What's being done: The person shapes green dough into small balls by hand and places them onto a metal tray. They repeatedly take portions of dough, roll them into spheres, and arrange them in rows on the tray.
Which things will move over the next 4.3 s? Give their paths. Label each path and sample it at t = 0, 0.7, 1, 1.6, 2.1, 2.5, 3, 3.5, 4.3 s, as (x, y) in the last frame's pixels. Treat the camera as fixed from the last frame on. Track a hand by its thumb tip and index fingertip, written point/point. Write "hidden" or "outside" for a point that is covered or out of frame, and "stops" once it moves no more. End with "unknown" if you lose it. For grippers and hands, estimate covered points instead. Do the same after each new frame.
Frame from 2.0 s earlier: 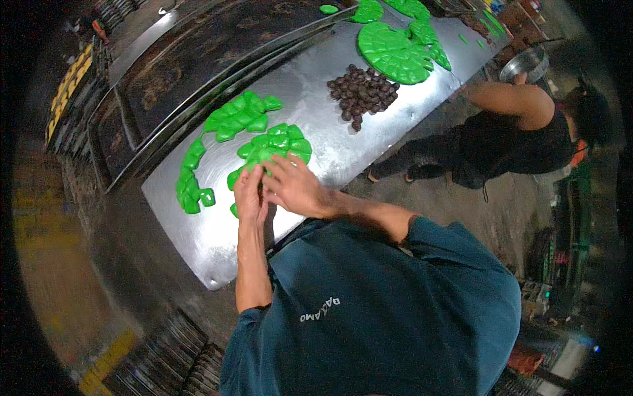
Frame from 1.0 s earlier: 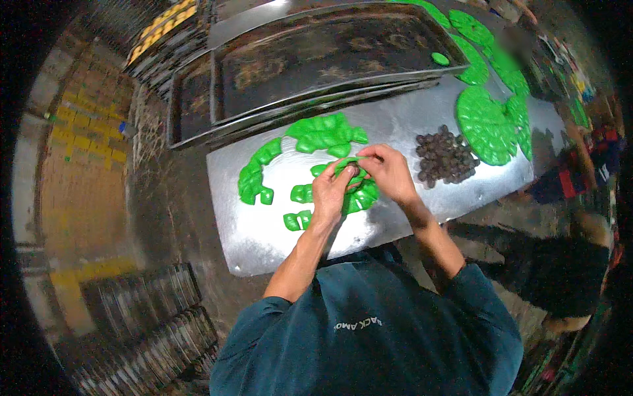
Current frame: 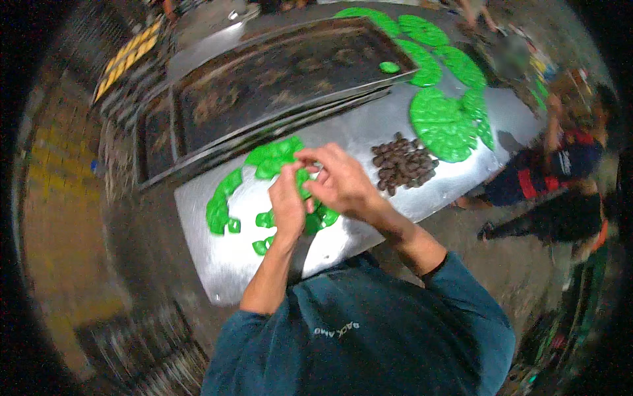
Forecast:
green dough piece: (304, 182) (352, 237) (360, 185) (372, 75) (364, 75) stops
green dough piece: (260, 247) (265, 243) (238, 251) (238, 262) (277, 179) (297, 220) (293, 213) (313, 185) (270, 221)
left hand: (285, 165)/(310, 172) (268, 241)/(260, 238) (237, 246)/(226, 238) (237, 261)/(236, 257) (264, 173)/(272, 171) (276, 208)/(285, 208) (299, 213)/(298, 208) (303, 182)/(310, 178) (258, 209)/(273, 212)
right hand: (311, 181)/(304, 165) (355, 223)/(349, 219) (335, 203)/(344, 180) (376, 79)/(380, 72) (280, 174)/(284, 169) (298, 198)/(303, 200) (387, 186)/(384, 178) (326, 175)/(324, 164) (274, 225)/(264, 211)

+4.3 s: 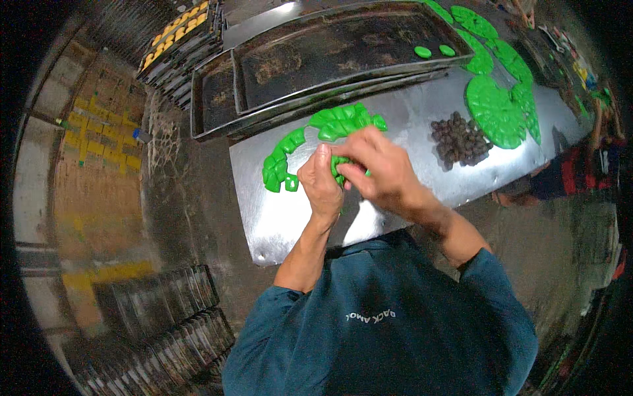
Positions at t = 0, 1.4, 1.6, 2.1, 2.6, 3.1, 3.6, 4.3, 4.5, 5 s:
green dough piece: (339, 168) hidden (412, 208) (399, 40) (393, 54) stops
green dough piece: hidden (315, 222) (303, 227) (309, 214) (328, 145) (360, 160) (347, 168) (347, 155) (345, 169) (333, 163)
left hand: (332, 151)/(344, 158) (312, 225)/(308, 208) (304, 228)/(302, 224) (299, 201)/(295, 198) (312, 133)/(319, 136) (345, 169)/(355, 165) (344, 166)/(345, 161) (350, 156)/(344, 142) (342, 184)/(340, 163) (307, 141)/(341, 143)
right hand: (347, 168)/(340, 150) (396, 177)/(402, 157) (405, 182)/(407, 169) (403, 42)/(404, 35) (334, 141)/(334, 135) (355, 194)/(360, 171) (438, 138)/(441, 136) (359, 161)/(356, 154) (358, 177)/(347, 163) (346, 178)/(340, 168)

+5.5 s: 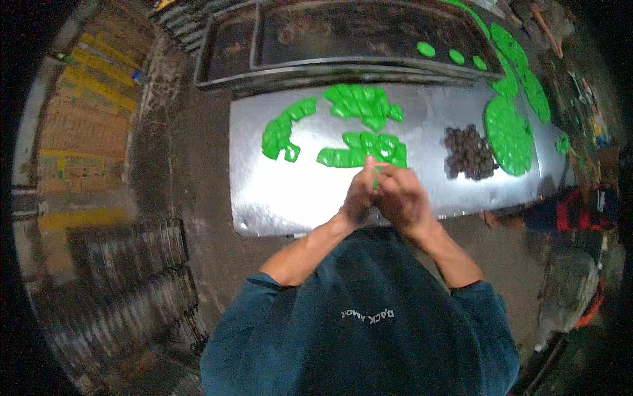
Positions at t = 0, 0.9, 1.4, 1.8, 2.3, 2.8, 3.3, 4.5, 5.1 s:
green dough piece: (376, 178) (406, 207) (397, 27) (390, 44) stops
green dough piece: (326, 157) (275, 183) (315, 178) (329, 134) (376, 150) (348, 161) (393, 157) (370, 146) (396, 199)
brown filling ball: hidden hidden hidden hidden hidden (459, 173) (413, 150) hidden hidden
left hand: (364, 158)/(390, 170) (267, 178)/(268, 174) (309, 178)/(309, 174) (312, 130)/(321, 131) (344, 149)/(353, 147) (339, 163)/(337, 154) (383, 152)/(390, 150) (334, 121)/(362, 137) (363, 185)/(356, 174)
right hand: (385, 188)/(381, 183) (407, 186)/(413, 173) (399, 33)/(401, 25) (334, 132)/(334, 122) (367, 174)/(374, 154) (453, 174)/(466, 173) (414, 162)/(419, 152) (372, 166)/(373, 156) (400, 215)/(398, 206)

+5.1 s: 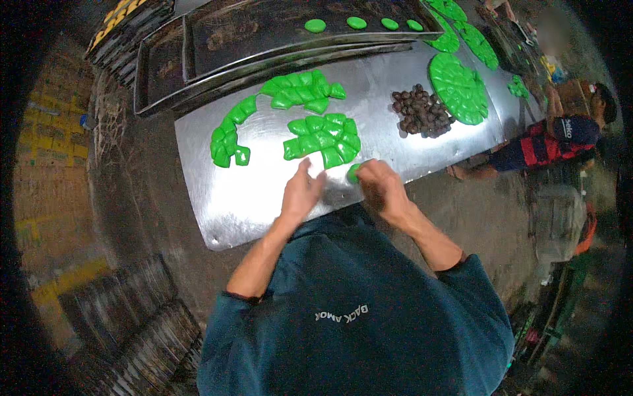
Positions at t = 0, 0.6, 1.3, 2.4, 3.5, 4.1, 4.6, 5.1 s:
green dough piece: (354, 174) (311, 90) (267, 16) (269, 36) stops
green dough piece: (293, 149) (255, 192) (262, 201) (311, 156) (277, 151) (283, 134) (316, 174) (371, 176)
left hand: (317, 170)/(307, 161) (252, 187)/(250, 181) (255, 196)/(250, 191) (306, 154)/(308, 150) (285, 158)/(279, 137) (253, 117)/(286, 120) (303, 155)/(321, 160) (294, 132)/(283, 127)
right hand: (362, 189)/(358, 180) (346, 147)/(356, 128) (274, 28)/(271, 19) (370, 150)/(370, 142) (300, 164)/(287, 158) (298, 155)/(292, 142) (331, 179)/(324, 173) (387, 124)/(386, 103)

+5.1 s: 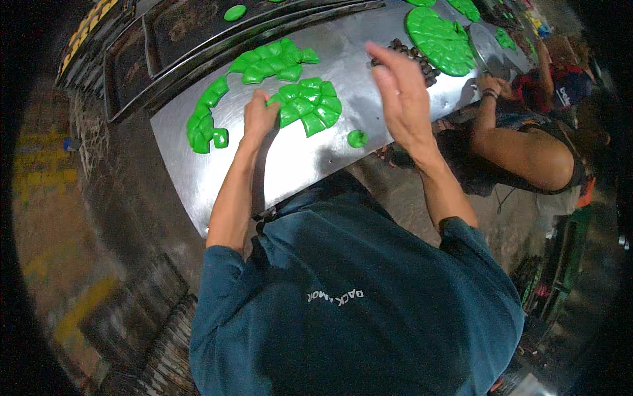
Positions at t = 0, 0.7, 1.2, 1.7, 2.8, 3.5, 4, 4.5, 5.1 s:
green dough piece: (357, 139) (279, 88) (188, 43) stops
green dough piece: (274, 101) (213, 197) (218, 174) (280, 110) (284, 115) (258, 145) (265, 111) (345, 128) (253, 53)
green dough piece: (221, 138) (221, 138) (221, 138) (221, 138) (221, 138) (221, 138) (221, 138) (221, 138) (244, 147)
left hand: (274, 105)/(262, 101) (205, 193)/(205, 189) (212, 174)/(215, 168) (249, 101)/(264, 105) (271, 111)/(277, 103) (241, 134)/(245, 119) (236, 100)/(270, 93) (283, 140)/(280, 132) (244, 147)/(240, 138)
right hand: (368, 82)/(364, 60) (284, 86)/(278, 69) (186, 105)/(183, 100) (284, 68)/(286, 85) (291, 107)/(285, 95) (279, 136)/(264, 124) (286, 111)/(279, 99) (354, 142)/(344, 131) (335, 104)/(344, 84)

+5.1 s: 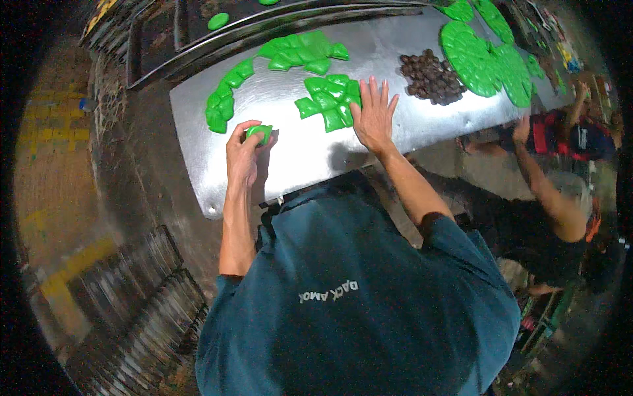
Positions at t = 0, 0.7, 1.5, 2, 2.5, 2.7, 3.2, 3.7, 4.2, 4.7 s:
green dough piece: (278, 42) outside (207, 7) (207, 7) (207, 7) (207, 7) (207, 7) (207, 7) (207, 7) hidden
green dough piece: (259, 135) (247, 189) (306, 90) (299, 103) (322, 75) (298, 86) (281, 115) (266, 100) (263, 168) (276, 181)
brown filling ball: hidden hidden hidden hidden (329, 69) (297, 84) hidden hidden hidden hidden
left hand: (259, 134)/(255, 125) (242, 191)/(241, 187) (272, 77)/(285, 91) (289, 108)/(282, 99) (304, 79)/(313, 75) (289, 84)/(297, 76) (281, 122)/(279, 101) (235, 86)/(272, 89) (254, 138)/(273, 138) (222, 132)/(217, 139)
right hand: (355, 103)/(367, 83) outside (304, 53)/(306, 76) (387, 76)/(387, 71) (335, 73)/(336, 61) (308, 77)/(306, 66) (307, 119)/(293, 105) (287, 116)/(277, 106) (282, 169)/(275, 164) (249, 130)/(231, 106)

